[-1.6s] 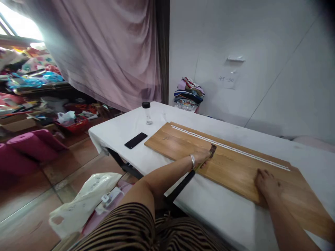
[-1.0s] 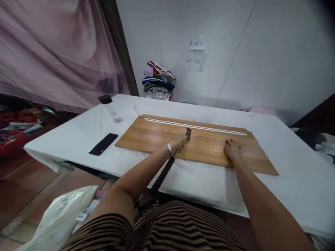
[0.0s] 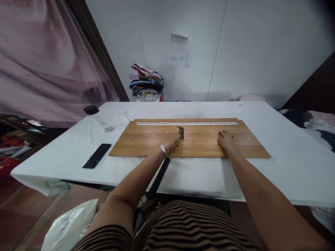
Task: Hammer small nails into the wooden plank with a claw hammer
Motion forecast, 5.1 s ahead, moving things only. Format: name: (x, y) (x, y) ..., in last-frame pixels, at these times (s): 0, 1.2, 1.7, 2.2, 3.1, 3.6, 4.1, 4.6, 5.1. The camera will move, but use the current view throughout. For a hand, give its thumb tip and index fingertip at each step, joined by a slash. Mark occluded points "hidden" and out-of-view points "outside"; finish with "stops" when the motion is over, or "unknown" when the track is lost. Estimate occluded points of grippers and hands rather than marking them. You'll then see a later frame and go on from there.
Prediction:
claw hammer with yellow and black handle: (167, 160) (166, 159) (180, 143) (196, 157) (197, 165) stops
left hand: (179, 134)/(180, 142) (178, 134)/(180, 141) (180, 118)/(182, 124) unknown

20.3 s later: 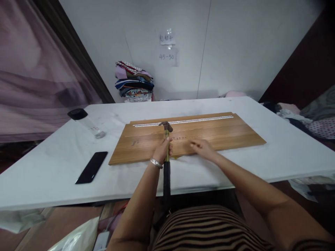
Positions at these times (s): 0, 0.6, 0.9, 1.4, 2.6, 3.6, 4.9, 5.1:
claw hammer with yellow and black handle: hidden (172, 164) (173, 163) (175, 161) stops
right hand: (190, 145)/(186, 142) (213, 131)/(214, 130) stops

